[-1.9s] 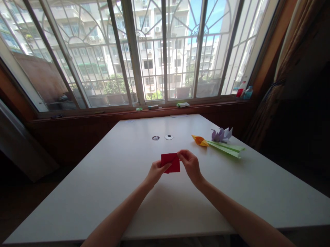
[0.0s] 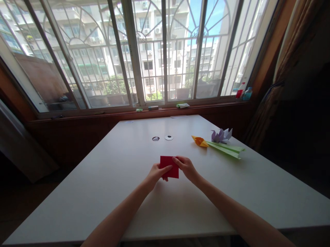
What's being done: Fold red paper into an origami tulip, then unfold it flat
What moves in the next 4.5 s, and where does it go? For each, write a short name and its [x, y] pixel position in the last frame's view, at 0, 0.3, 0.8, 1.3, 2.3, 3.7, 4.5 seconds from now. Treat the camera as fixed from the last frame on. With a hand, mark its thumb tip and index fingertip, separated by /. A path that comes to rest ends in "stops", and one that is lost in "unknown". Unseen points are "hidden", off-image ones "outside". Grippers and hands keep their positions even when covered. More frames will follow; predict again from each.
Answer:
folded red origami paper: [170, 167] [170, 167] [171, 167] [173, 164] [171, 156] [168, 165] [167, 169]
left hand: [171, 166]/[172, 168] [172, 167]/[173, 170] [172, 166]/[174, 169] [171, 163]/[174, 169] [164, 159]/[165, 157] [169, 163]/[171, 160] [163, 158]/[163, 163]
right hand: [173, 158]/[174, 165] [175, 156]/[179, 165] [175, 155]/[179, 164] [177, 154]/[177, 162] [180, 151]/[178, 156] [174, 157]/[175, 162] [171, 160]/[172, 166]

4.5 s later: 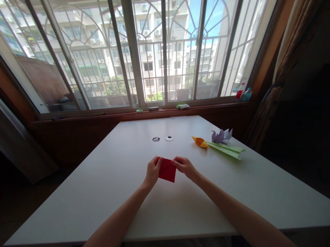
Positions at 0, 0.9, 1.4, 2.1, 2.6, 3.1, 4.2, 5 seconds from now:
folded red origami paper: [167, 169] [167, 169] [169, 162] [171, 159] [169, 160] [169, 155] [170, 167] [171, 160]
left hand: [163, 158]/[164, 163] [160, 157]/[160, 161] [162, 157]/[162, 161] [163, 157]/[168, 159] [164, 159]/[167, 159] [169, 164]/[172, 165] [166, 162]/[168, 157] [167, 163]/[167, 155]
right hand: [172, 161]/[173, 167] [172, 161]/[174, 167] [176, 155]/[177, 160] [179, 153]/[178, 159] [176, 155]/[177, 162] [178, 154]/[176, 159] [175, 158]/[179, 165] [178, 156]/[176, 156]

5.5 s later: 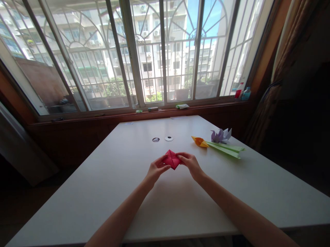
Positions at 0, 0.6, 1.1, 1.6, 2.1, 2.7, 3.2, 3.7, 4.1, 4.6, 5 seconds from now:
folded red origami paper: [172, 160] [167, 163] [168, 162] [169, 167] [166, 163] [166, 163] [167, 164] [169, 166] [170, 169] [171, 167] [172, 167]
left hand: [171, 166]/[168, 155] [163, 158]/[165, 161] [163, 158]/[163, 152] [165, 160]/[167, 156] [161, 157]/[162, 152] [163, 159]/[163, 153] [165, 160]/[163, 155] [164, 160]/[164, 158] stops
right hand: [178, 156]/[176, 154] [174, 159]/[171, 157] [175, 158]/[172, 154] [174, 158]/[170, 156] [172, 163]/[169, 155] [172, 163]/[170, 156] [173, 162]/[171, 158] [173, 161]/[172, 160] [172, 161]/[172, 162] [171, 166]/[169, 162] [173, 161]/[169, 161]

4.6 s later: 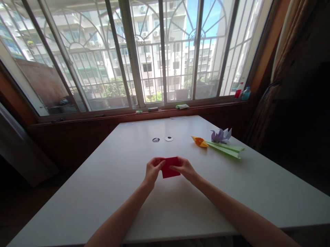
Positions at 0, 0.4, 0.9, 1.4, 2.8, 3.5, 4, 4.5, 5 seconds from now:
folded red origami paper: [171, 167] [172, 167] [174, 169] [170, 163] [167, 156] stops
right hand: [171, 167]/[169, 162] [173, 161]/[169, 161] [177, 155]/[177, 166] [171, 166]/[168, 163] [173, 160]/[172, 162] [174, 159]/[173, 161] [174, 159]/[172, 160] [175, 158]/[172, 159] [176, 157]/[173, 157]

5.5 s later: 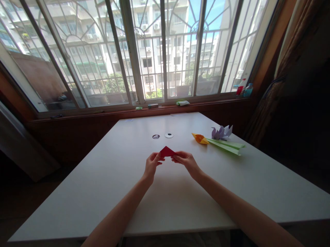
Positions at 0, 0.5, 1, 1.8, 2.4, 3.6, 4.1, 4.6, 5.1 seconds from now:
folded red origami paper: [167, 152] [166, 155] [167, 156] [169, 156] [169, 157] [170, 161] [171, 164] [172, 165] [174, 165]
left hand: [161, 153]/[162, 155] [162, 154]/[163, 158] [163, 155]/[163, 152] [166, 158]/[166, 153] [167, 159]/[167, 156] [165, 158]/[165, 159] [171, 162]/[173, 170] [172, 163]/[171, 172] [173, 164]/[171, 174]
right hand: [175, 155]/[172, 154] [173, 155]/[173, 158] [172, 159]/[172, 154] [176, 156]/[172, 152] [174, 157]/[173, 155] [170, 162]/[168, 159] [171, 161]/[169, 164] [172, 160]/[172, 161] [174, 157]/[172, 160]

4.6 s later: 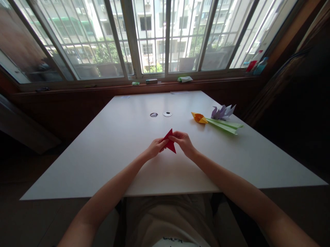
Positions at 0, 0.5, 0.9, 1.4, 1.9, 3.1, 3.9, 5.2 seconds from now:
folded red origami paper: [170, 141] [171, 141] [172, 143] [171, 143] [165, 134] [162, 133] [161, 132] [166, 135]
left hand: [170, 139]/[168, 147] [171, 140]/[168, 149] [171, 141]/[167, 149] [171, 141]/[168, 149] [166, 135]/[166, 142] [163, 133]/[161, 140] [161, 132]/[159, 140] [162, 132]/[161, 143]
right hand: [170, 136]/[169, 137] [172, 134]/[170, 136] [173, 132]/[172, 136] [173, 132]/[172, 135] [166, 137]/[166, 144] [166, 138]/[170, 145] [166, 138]/[169, 145] [170, 135]/[168, 143]

